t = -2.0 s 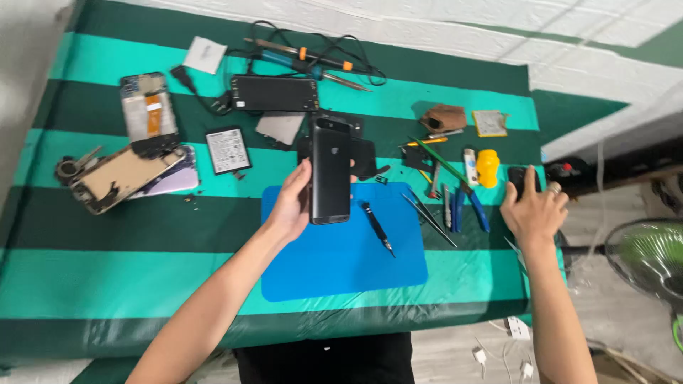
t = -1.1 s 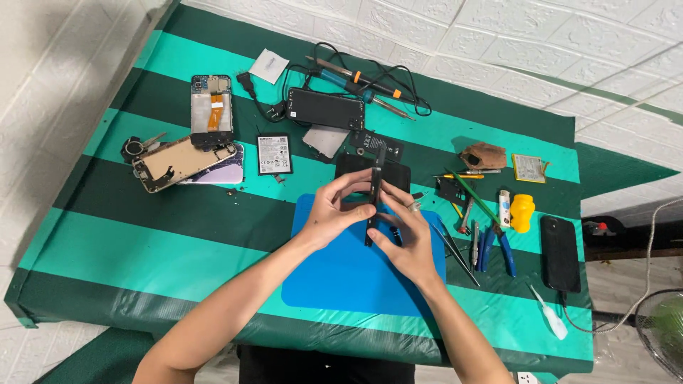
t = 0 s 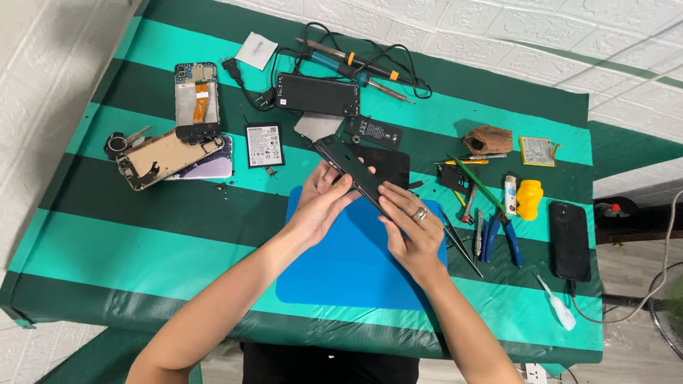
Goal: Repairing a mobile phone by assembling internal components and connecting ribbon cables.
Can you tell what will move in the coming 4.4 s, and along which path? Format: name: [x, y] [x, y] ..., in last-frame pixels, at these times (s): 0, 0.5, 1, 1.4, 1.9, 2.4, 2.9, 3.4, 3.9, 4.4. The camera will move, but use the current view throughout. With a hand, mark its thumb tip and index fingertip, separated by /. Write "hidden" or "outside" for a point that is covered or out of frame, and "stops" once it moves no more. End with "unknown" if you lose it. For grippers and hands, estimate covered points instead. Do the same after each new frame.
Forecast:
black smartphone with logo on back: [357, 176] [370, 186] [377, 194] [375, 194] [379, 209] [377, 217] [380, 225] [382, 228] [394, 195] [399, 204]
left hand: [353, 175]/[349, 152] [373, 210]/[361, 156] [340, 170]/[343, 155] [339, 166]/[340, 156] [367, 202]/[369, 197] [377, 209]/[380, 204] [377, 218]/[381, 210] [381, 225]/[388, 212] [355, 191]/[364, 184] [363, 201]/[370, 194]
right hand: [378, 213]/[377, 199] [376, 203]/[375, 191] [394, 205]/[392, 193] [389, 203]/[386, 192] [387, 216]/[392, 199] [388, 220]/[392, 201] [394, 223]/[395, 209] [398, 225]/[399, 215] [434, 196]/[445, 177] [416, 210]/[419, 202]

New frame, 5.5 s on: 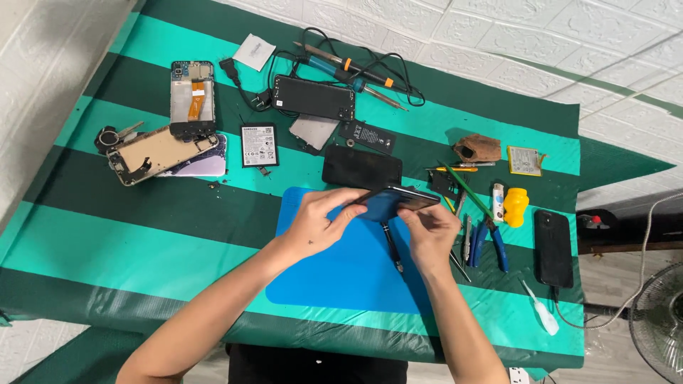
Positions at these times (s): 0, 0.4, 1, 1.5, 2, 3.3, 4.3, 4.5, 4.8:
black smartphone with logo on back: [392, 202] [386, 203] [385, 197] [381, 194] [378, 189] [383, 193] [378, 195] [372, 187] [367, 180]
left hand: [366, 206]/[370, 197] [355, 202]/[368, 197] [347, 192]/[361, 188] [355, 194]/[362, 168] [344, 185]/[349, 172] [359, 212]/[351, 151] [368, 224]/[366, 174] [345, 187]/[342, 157] [328, 168]/[326, 144]
right hand: [401, 209]/[406, 207] [388, 212]/[397, 193] [412, 208]/[421, 195] [405, 203]/[414, 193] [409, 198]/[418, 188] [403, 194]/[397, 178] [396, 194]/[392, 178] [399, 198]/[394, 174] [405, 214]/[398, 176]

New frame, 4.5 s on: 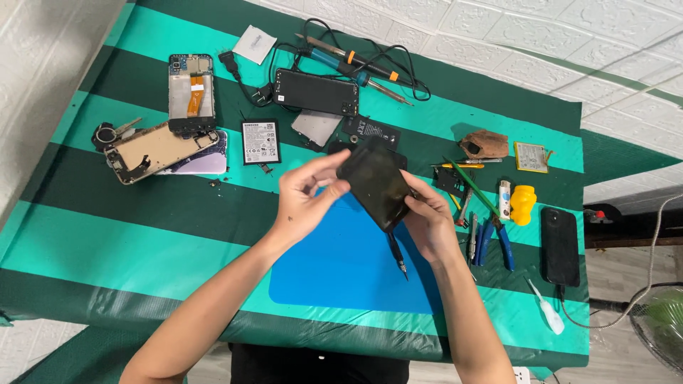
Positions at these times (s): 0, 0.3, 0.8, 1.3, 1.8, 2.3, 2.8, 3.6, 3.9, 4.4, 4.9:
black smartphone with logo on back: [377, 185] [372, 178] [371, 176] [381, 182] [384, 189] [377, 183] [365, 162] [359, 190] [364, 196] [369, 202] [365, 183]
left hand: [350, 185]/[347, 154] [332, 165]/[330, 140] [323, 156]/[321, 139] [333, 161]/[333, 152] [342, 166]/[344, 161] [356, 187]/[346, 152] [355, 185]/[315, 127] [355, 184]/[338, 174] [362, 189]/[342, 185] [361, 187]/[342, 187] [341, 170]/[333, 153]
right hand: [404, 196]/[399, 172] [411, 212]/[404, 173] [408, 211]/[410, 175] [413, 203]/[415, 178] [410, 210]/[414, 192] [392, 210]/[405, 179] [371, 214]/[381, 181] [377, 209]/[380, 182] [397, 199]/[389, 189] [405, 198]/[396, 191] [396, 190]/[390, 182]

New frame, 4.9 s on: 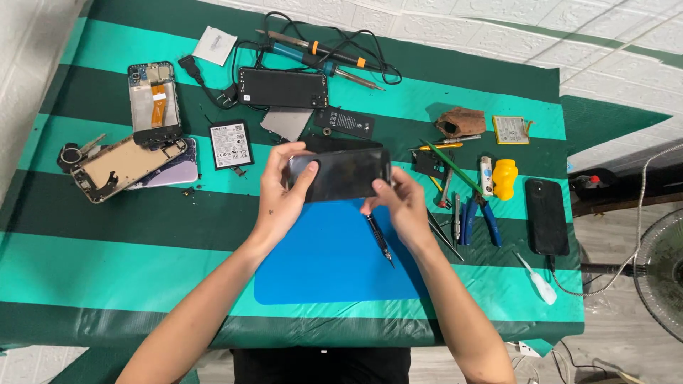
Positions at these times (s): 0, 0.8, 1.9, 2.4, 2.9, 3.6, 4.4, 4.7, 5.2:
black smartphone with logo on back: [339, 175] [408, 129] [395, 120] [416, 115] [410, 110] stops
black smartphone with loose screen layers: [344, 144] [344, 144] [344, 144] [344, 144] [346, 163] [345, 163] [302, 161] [328, 169] [363, 192]
black precision screwdriver: [379, 237] [379, 237] [379, 237] [379, 237] [379, 237] [379, 237] [378, 240] [394, 227] [402, 243]
left hand: [314, 164]/[305, 147] [313, 170]/[306, 148] [321, 177]/[316, 156] [318, 170]/[314, 155] [325, 176]/[326, 140] [329, 181]/[328, 151] [316, 187]/[331, 144] [331, 206]/[345, 153] [355, 233]/[357, 165]
right hand: [374, 179]/[367, 172] [412, 161]/[411, 168] [407, 149]/[392, 152] [417, 155]/[406, 149] [404, 165]/[396, 142] [406, 168]/[408, 145] [367, 229]/[364, 216] [375, 221]/[381, 206] [367, 216]/[378, 178]

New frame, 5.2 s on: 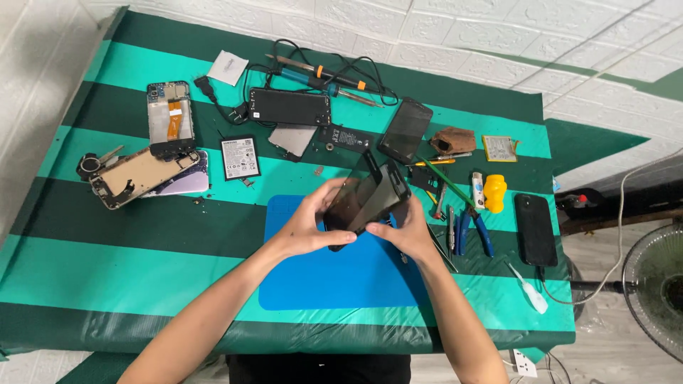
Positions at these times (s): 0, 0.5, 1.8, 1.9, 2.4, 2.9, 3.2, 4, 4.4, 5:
left hand: [357, 241]/[358, 178] [357, 232]/[352, 168] [359, 223]/[349, 173] [358, 221]/[349, 172] [361, 230]/[347, 172] [366, 239]/[362, 186] [367, 243]/[365, 192] [362, 239]/[356, 189] [355, 232]/[349, 184] [348, 232]/[341, 178]
right hand: [366, 227]/[376, 191] [374, 223]/[388, 182] [380, 222]/[381, 198] [380, 222]/[381, 195] [378, 226]/[385, 186] [364, 224]/[385, 165] [364, 230]/[387, 165] [374, 232]/[388, 172] [367, 227]/[381, 175] [364, 233]/[379, 176]

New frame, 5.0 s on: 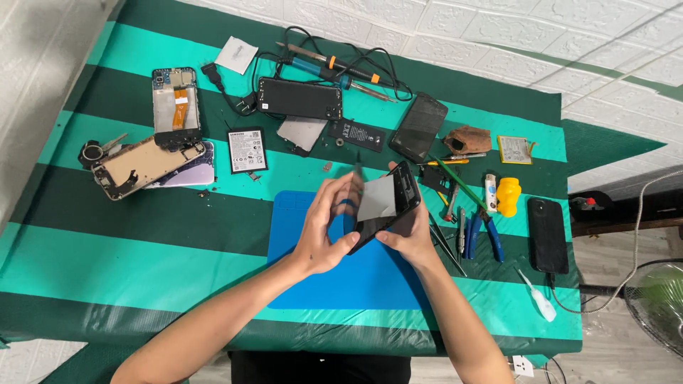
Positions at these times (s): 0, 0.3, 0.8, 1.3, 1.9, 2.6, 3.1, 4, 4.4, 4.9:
black smartphone with loose screen layers: [384, 205] [374, 204] [367, 210] [374, 209] [378, 208] [388, 207] [390, 208] [393, 210] [394, 207] [381, 197]
left hand: [358, 233]/[352, 175] [365, 238]/[353, 173] [362, 225]/[355, 182] [361, 234]/[358, 180] [368, 238]/[365, 175] [376, 247]/[364, 169] [375, 249]/[367, 173] [376, 249]/[363, 175] [376, 244]/[361, 166] [376, 228]/[352, 162]
right hand: [373, 233]/[391, 174] [361, 239]/[382, 173] [358, 243]/[376, 177] [370, 241]/[398, 171] [375, 239]/[402, 167] [387, 238]/[410, 166] [387, 243]/[400, 178] [393, 238]/[409, 165] [390, 236]/[403, 171] [382, 211]/[399, 169]

